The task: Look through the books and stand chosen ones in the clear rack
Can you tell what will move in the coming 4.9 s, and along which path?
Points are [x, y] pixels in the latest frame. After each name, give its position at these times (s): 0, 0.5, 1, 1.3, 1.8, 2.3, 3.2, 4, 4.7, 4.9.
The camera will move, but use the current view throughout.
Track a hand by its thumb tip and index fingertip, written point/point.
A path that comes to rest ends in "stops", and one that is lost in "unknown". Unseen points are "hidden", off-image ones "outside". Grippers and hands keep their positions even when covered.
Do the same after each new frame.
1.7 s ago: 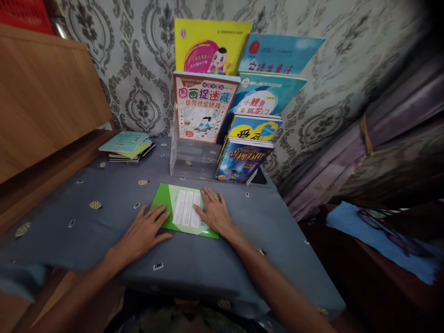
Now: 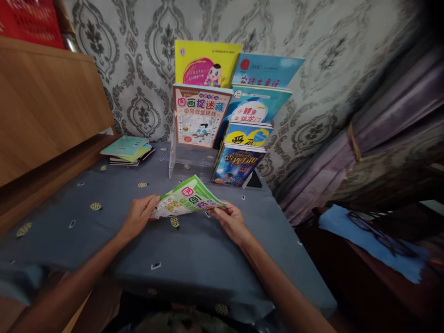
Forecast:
green-bordered picture book: [185, 199] [183, 196] [191, 219] [194, 219] [191, 222] [189, 219] [186, 215] [185, 213] [186, 213] [184, 206]
left hand: [159, 198]/[151, 211] [156, 195]/[150, 210] [179, 235]/[177, 229] [168, 215]/[170, 216] [169, 199]/[173, 192] [147, 236]/[156, 228] [173, 206]/[177, 199] [212, 232]/[220, 227] [203, 237]/[214, 232] [197, 220]/[205, 219]
right hand: [214, 209]/[211, 202] [197, 204]/[193, 198] unknown

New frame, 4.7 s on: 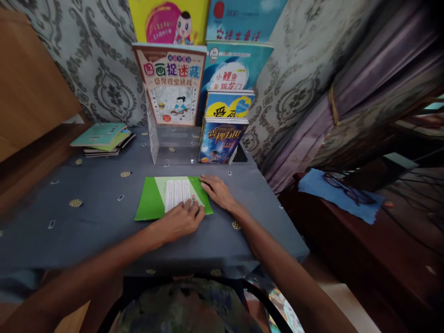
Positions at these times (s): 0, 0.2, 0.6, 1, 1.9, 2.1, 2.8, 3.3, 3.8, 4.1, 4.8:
green-bordered picture book: [174, 196] [170, 190] [173, 171] [161, 168] [176, 198] stops
left hand: [192, 216]/[203, 210] [184, 202]/[192, 199] [159, 165]/[166, 167] [135, 144]/[144, 149] [158, 179]/[162, 177] [158, 178]/[163, 176] [157, 179]/[163, 175] [158, 179]/[163, 175] [190, 188]/[197, 185] [188, 215]/[200, 215] [164, 187]/[172, 183]
right hand: [202, 184]/[196, 180] [206, 179]/[198, 182] [204, 173]/[203, 163] [196, 168]/[195, 164] [188, 186]/[194, 188] [191, 183]/[191, 177] [160, 187]/[161, 172] [192, 179]/[186, 170] [194, 174]/[187, 168] [191, 176]/[187, 169] [190, 182]/[186, 173]

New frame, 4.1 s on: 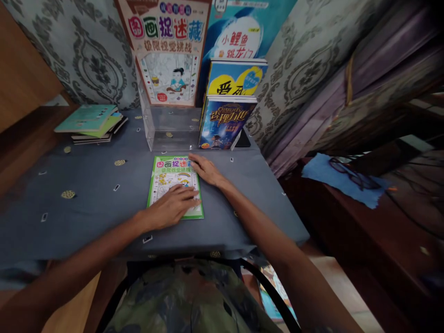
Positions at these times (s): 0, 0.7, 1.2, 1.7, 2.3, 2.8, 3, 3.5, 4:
left hand: [189, 205]/[202, 203] [163, 176]/[170, 171] [155, 165]/[163, 162] [156, 167]/[163, 162] [158, 167]/[163, 162] [185, 211]/[199, 211] [180, 221]/[197, 220] [162, 224]/[178, 221] [170, 208]/[180, 205]
right hand: [191, 163]/[186, 156] [190, 170]/[185, 160] [156, 189]/[146, 185] [156, 227]/[136, 222] [180, 220]/[166, 211] [208, 208]/[196, 202] [203, 211]/[194, 205] [210, 225]/[199, 217] [191, 189]/[185, 179]

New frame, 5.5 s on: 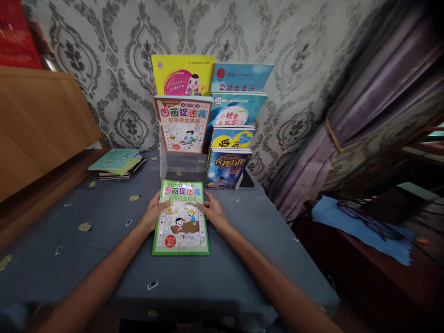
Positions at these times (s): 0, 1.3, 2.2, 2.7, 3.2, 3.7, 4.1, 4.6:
green-bordered picture book: [182, 217] [179, 217] [185, 206] [184, 202] [184, 193] [182, 185] [182, 179] [182, 176]
left hand: [174, 202]/[171, 192] [172, 203]/[170, 191] [176, 209]/[176, 200] [175, 204]/[174, 194] [169, 202]/[170, 188] unknown
right hand: [195, 203]/[197, 192] [192, 207]/[191, 203] [199, 201]/[197, 197] [198, 205]/[196, 201] [197, 204]/[194, 202] [197, 198]/[193, 196] [197, 195]/[195, 191] [197, 193]/[194, 191]

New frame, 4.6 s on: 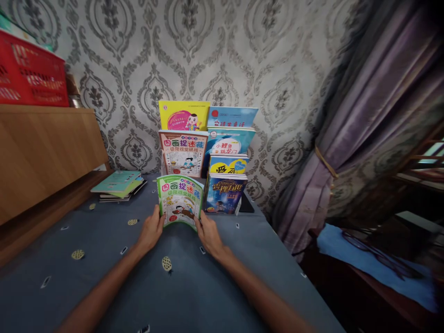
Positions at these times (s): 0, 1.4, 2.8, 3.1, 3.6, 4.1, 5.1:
green-bordered picture book: [180, 201] [182, 146] [184, 153] stops
left hand: [164, 215]/[164, 210] [163, 157]/[164, 155] [167, 159]/[167, 157] [166, 160]/[166, 158] [166, 161]/[166, 159] [163, 160]/[163, 159] [153, 174]/[155, 167]
right hand: [195, 218]/[192, 217] [201, 154]/[199, 155] [204, 149]/[207, 129] [203, 150]/[206, 130] [203, 152]/[201, 139] [200, 154]/[198, 144] [199, 157]/[198, 146]

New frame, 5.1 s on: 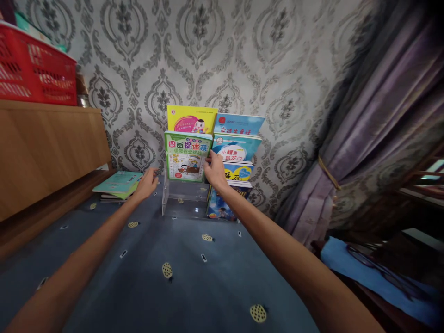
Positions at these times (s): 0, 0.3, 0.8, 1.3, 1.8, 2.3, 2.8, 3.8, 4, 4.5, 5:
thin teal booklet: [119, 182] [119, 182] [119, 182] [119, 182] [119, 181] [120, 182] [120, 184] [122, 181] [122, 181] [122, 191] [126, 203]
left hand: [157, 177]/[159, 169] [164, 167]/[164, 158] [170, 143]/[171, 144] unknown
right hand: [205, 162]/[203, 151] [203, 163]/[203, 153] [205, 156]/[204, 150] [207, 161]/[206, 151] [195, 238]/[185, 231] [196, 239]/[187, 237] stops

